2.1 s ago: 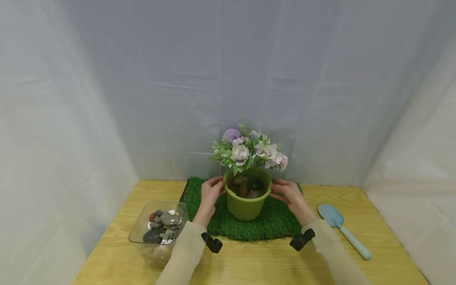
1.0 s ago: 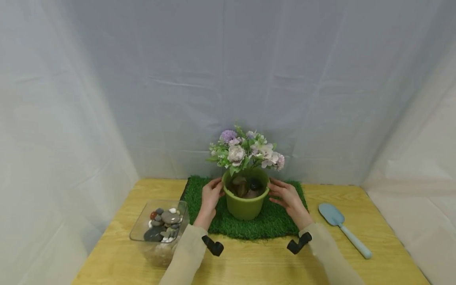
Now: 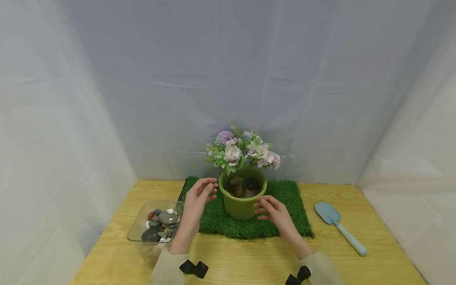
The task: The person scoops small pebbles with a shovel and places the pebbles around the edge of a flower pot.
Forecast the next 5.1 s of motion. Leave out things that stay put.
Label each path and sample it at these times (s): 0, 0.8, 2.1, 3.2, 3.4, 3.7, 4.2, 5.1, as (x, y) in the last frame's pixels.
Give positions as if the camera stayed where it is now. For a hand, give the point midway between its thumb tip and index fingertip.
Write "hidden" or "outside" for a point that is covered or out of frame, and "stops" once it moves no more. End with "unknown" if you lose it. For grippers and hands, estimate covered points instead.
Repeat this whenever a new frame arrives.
clear plastic container of pebbles: (160, 234) (160, 234) (161, 235) (176, 240) (182, 240) (191, 241) (205, 243) (238, 244)
left hand: (209, 180) (134, 190) (136, 218) (149, 223) (156, 223) (165, 225) (179, 225) (212, 227)
right hand: (252, 197) (206, 216) (178, 222) (192, 225) (199, 226) (206, 228) (219, 230) (250, 232)

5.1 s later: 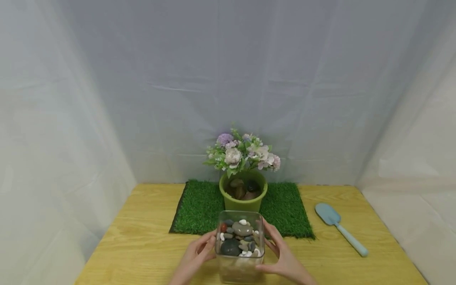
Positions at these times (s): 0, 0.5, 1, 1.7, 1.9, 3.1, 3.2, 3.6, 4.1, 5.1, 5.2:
clear plastic container of pebbles: (240, 246) (251, 246) stops
light blue shovel: (339, 227) (339, 227) (339, 227) (339, 227) (339, 227) (339, 227) (340, 227) (340, 228) (345, 222) (320, 195) (318, 195)
left hand: (213, 230) (223, 228) (223, 226) (225, 210) (231, 214) (228, 217) stops
right hand: (251, 234) (262, 233) (262, 231) (263, 232) (266, 233) (330, 222) (332, 226) (337, 233) (344, 224) (321, 193) (317, 192)

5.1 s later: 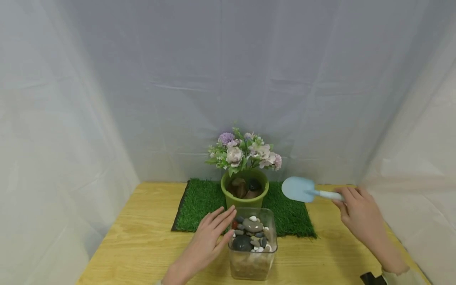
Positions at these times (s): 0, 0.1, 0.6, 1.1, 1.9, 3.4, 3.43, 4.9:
light blue shovel: (321, 193) (318, 194) (301, 192) (286, 198) (276, 210) (271, 219) stops
large gray-brown pebble: (253, 225) (253, 225) (253, 225) (253, 225) (253, 225) (242, 226) (241, 226) (238, 230)
right hand: (322, 192) (318, 191) (302, 187) (287, 190) (276, 197) (273, 214) (273, 214) (269, 217)

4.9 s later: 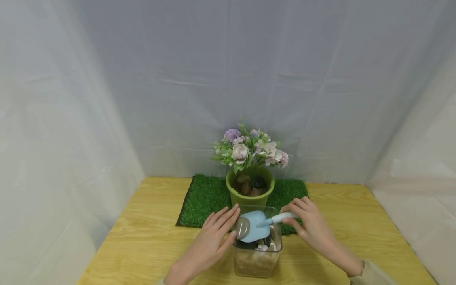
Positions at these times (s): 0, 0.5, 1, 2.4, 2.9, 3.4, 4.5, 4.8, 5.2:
light blue shovel: (274, 219) (280, 220) (286, 219) (276, 186) (269, 184) (264, 183) (274, 178) (287, 186) (294, 193)
large gray-brown pebble: (242, 228) (247, 225) (252, 222) (248, 185) (244, 185) (241, 188) (238, 187) stops
right hand: (274, 216) (280, 215) (285, 215) (277, 184) (269, 182) (263, 179) (275, 173) (289, 181) (297, 188)

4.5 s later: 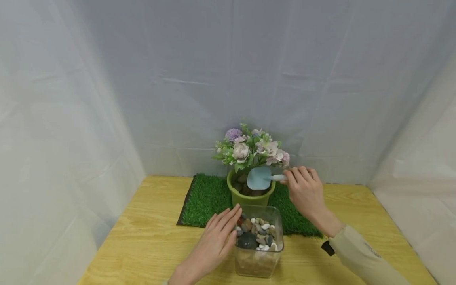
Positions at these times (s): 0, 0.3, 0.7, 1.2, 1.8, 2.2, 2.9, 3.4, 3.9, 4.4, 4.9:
light blue shovel: (275, 177) (288, 186) (295, 193) (288, 196) (271, 210) (272, 213) (277, 215) (276, 219) (272, 224) stops
right hand: (276, 173) (290, 181) (298, 188) (289, 189) (271, 199) (271, 205) (277, 207) (275, 211) (273, 216) stops

